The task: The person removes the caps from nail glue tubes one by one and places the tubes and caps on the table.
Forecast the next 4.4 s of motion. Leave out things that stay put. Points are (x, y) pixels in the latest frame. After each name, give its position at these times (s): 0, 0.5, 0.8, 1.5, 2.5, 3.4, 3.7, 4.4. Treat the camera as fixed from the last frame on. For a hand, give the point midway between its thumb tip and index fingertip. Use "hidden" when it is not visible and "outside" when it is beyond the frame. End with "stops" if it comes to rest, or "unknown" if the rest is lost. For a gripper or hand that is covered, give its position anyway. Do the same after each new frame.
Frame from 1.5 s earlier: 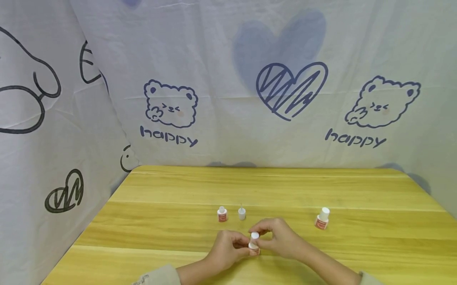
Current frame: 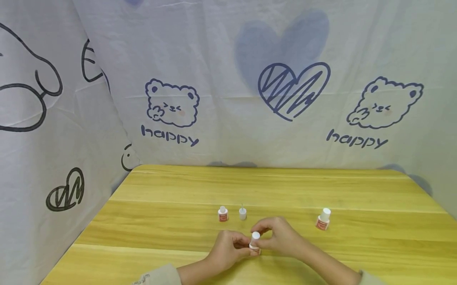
white nail glue cap with brush: (256, 237) (256, 237) (255, 237) (256, 237) (256, 234) (258, 228) (258, 230) (263, 231)
right hand: (248, 235) (248, 236) (248, 236) (248, 235) (250, 232) (252, 227) (252, 228) (257, 231)

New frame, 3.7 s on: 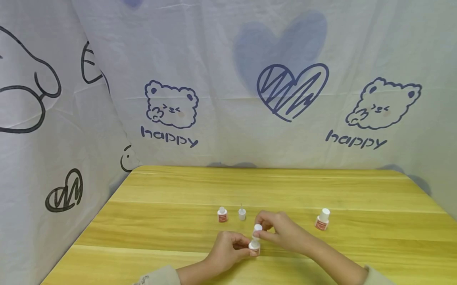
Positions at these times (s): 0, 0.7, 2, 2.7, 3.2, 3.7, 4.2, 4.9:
white nail glue cap with brush: (257, 230) (262, 232) (271, 234) (278, 239) (275, 241) (271, 241) (271, 246) (272, 248)
right hand: (251, 229) (256, 232) (262, 235) (268, 236) (266, 238) (264, 237) (265, 241) (266, 243)

